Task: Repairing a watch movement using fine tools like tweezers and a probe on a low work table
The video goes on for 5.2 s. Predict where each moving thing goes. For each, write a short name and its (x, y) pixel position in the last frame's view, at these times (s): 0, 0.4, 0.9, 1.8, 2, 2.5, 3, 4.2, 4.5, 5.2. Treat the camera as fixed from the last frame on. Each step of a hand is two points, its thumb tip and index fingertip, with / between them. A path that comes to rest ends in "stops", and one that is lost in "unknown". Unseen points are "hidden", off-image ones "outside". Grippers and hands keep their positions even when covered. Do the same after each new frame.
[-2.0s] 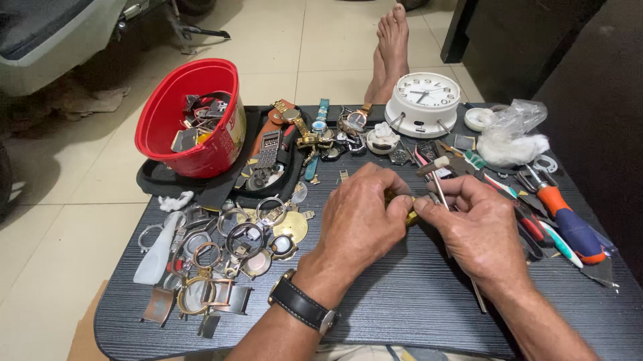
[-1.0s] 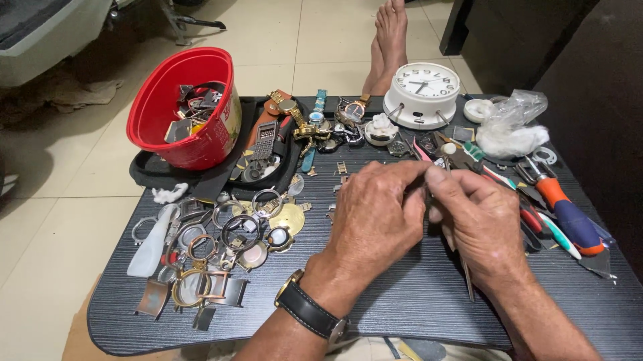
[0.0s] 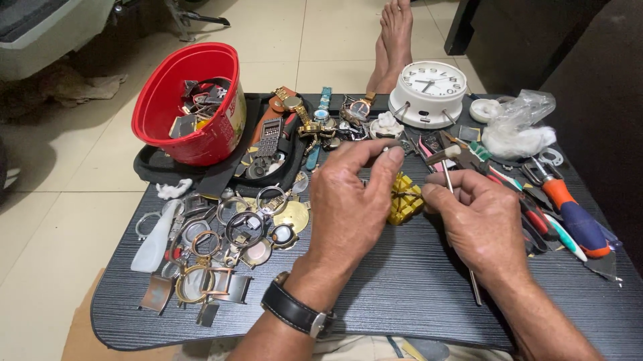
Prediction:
small watchmaker's hammer: (449, 185) (452, 183) (437, 186) (437, 185) (437, 186) (437, 187) (437, 186) (424, 178) stops
metal link bracelet watch: (405, 194) (403, 186) (387, 185) (387, 185) (386, 185) (387, 186) (388, 186) (380, 182) stops
small metal pin punch: (386, 150) (375, 156) (353, 156) (349, 161) stops
left hand: (397, 156)/(396, 148) (387, 160)/(383, 158) (369, 155)/(364, 159) (364, 161)/(359, 167) (364, 162)/(359, 167) (368, 164)/(361, 169) (372, 165)/(365, 168) (373, 166)/(366, 169) (374, 165)/(366, 171) (369, 163)/(362, 166)
right hand: (432, 193)/(428, 187) (429, 188)/(432, 178) (412, 196)/(420, 183) (414, 194)/(420, 186) (414, 194)/(420, 184) (413, 196)/(419, 185) (415, 195)/(420, 184) (392, 182)/(415, 180) stops

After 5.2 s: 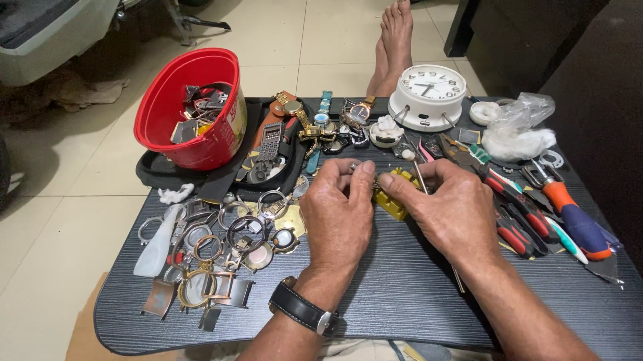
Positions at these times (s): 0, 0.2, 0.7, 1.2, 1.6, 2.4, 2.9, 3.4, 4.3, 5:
small watchmaker's hammer: (422, 183) (423, 181) (435, 178) (434, 182) (433, 182) (431, 182) (438, 178) (444, 179) (443, 177) (452, 176)
small metal pin punch: (353, 167) (352, 168) (348, 167) (358, 165) (356, 166) (365, 164) (353, 164) (364, 198) stops
left hand: (369, 168)/(362, 171) (366, 168)/(361, 172) (364, 166)/(361, 170) (375, 167)/(370, 172) (373, 168)/(367, 166) (380, 161)/(377, 162) (363, 161)/(367, 158) (392, 189)/(365, 163) (381, 201)/(368, 169) (377, 195)/(365, 169)
right hand: (387, 185)/(415, 186) (387, 185)/(416, 187) (415, 184)/(419, 178) (405, 190)/(421, 178) (410, 185)/(423, 180) (402, 187)/(416, 179) (411, 185)/(422, 176) (430, 194)/(431, 172) (426, 186)/(432, 175) (431, 187)/(437, 170)

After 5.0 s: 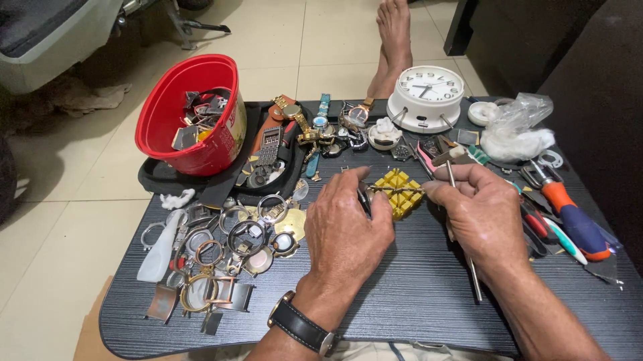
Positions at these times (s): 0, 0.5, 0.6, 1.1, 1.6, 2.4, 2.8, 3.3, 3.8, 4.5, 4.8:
small watchmaker's hammer: (451, 178) (447, 177) (447, 178) (446, 179) (443, 181) (431, 192) (430, 191) (437, 189) (443, 184) (444, 182) (448, 180)
yellow slotted band holder block: (399, 194) (399, 194) (399, 194) (399, 194) (399, 194) (396, 203) stops
metal link bracelet watch: (387, 189) (386, 189) (386, 189) (387, 189) (388, 190) (387, 192) (397, 181) (404, 173) (417, 183) (391, 184) (391, 184)
left hand: (377, 199)/(365, 173) (379, 197)/(367, 173) (377, 198)/(367, 173) (379, 198)/(368, 173) (380, 199)/(371, 176) (369, 195)/(377, 187) (372, 176)/(383, 172) (393, 171)/(401, 162) (410, 175)/(402, 165) (377, 196)/(379, 183) (375, 195)/(373, 183)
right hand: (431, 190)/(436, 173) (424, 189)/(432, 175) (425, 188)/(432, 177) (423, 189)/(432, 179) (426, 193)/(433, 180) (404, 202)/(418, 184) (401, 204)/(415, 183) (411, 201)/(421, 175) (414, 193)/(428, 171) (414, 195)/(428, 180) (423, 190)/(432, 170)

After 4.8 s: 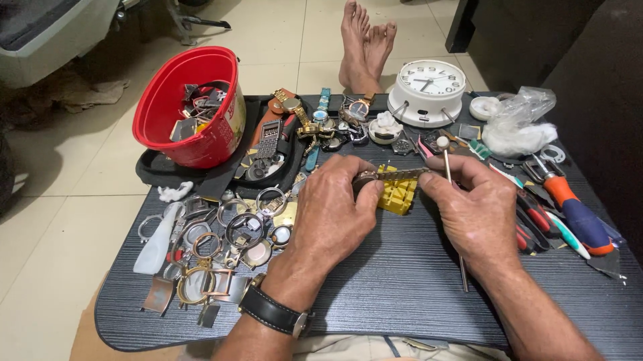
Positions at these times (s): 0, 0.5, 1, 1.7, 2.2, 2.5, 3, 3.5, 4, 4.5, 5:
small watchmaker's hammer: (448, 171) (441, 173) (442, 175) (448, 171) (442, 173) (437, 174) (430, 178) (428, 179) (424, 177) stops
metal link bracelet watch: (390, 175) (388, 178) (386, 175) (393, 176) (388, 180) (385, 182) (379, 186) (374, 179) (369, 182) stops
left hand: (374, 186)/(372, 174) (377, 191)/(374, 179) (375, 186)/(373, 170) (376, 182)/(376, 167) (374, 188)/(371, 175) (372, 192)/(370, 177) (362, 192)/(364, 178) (353, 186)/(353, 175) (352, 191)/(360, 176) (349, 191)/(360, 178) (346, 185)/(360, 176)
right hand: (423, 182)/(432, 162) (419, 184)/(423, 166) (424, 185)/(424, 171) (430, 183)/(426, 172) (426, 189)/(421, 174) (423, 190)/(418, 176) (416, 192)/(412, 184) (416, 192)/(413, 184) (413, 188)/(412, 187) stops

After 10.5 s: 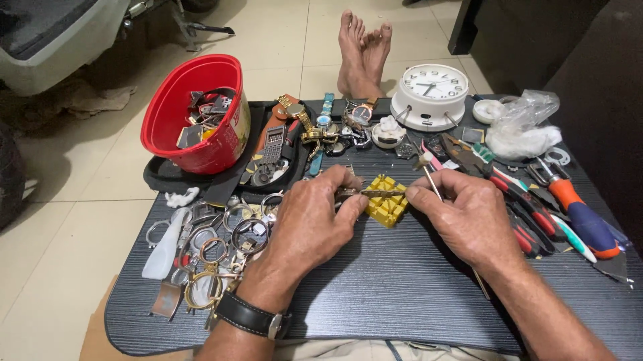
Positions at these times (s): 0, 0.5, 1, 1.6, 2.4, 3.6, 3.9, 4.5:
yellow slotted band holder block: (387, 201) (392, 198) (390, 199) (391, 197) (392, 196) (404, 209) stops
small metal pin punch: (352, 222) (352, 222) (352, 222) (352, 222) hidden (389, 158) (390, 171) (385, 174)
left hand: (358, 204)/(359, 193) (367, 201)/(368, 193) (357, 182)/(364, 183) (333, 162)/(345, 139) (356, 159)/(378, 147) (402, 167)/(386, 165) (406, 174)/(387, 180) (399, 175)/(386, 180)
right hand: (413, 199)/(414, 196) (392, 201)/(407, 183) (401, 195)/(412, 183) (403, 192)/(412, 181) (405, 192)/(413, 182) (407, 193)/(412, 188) stops

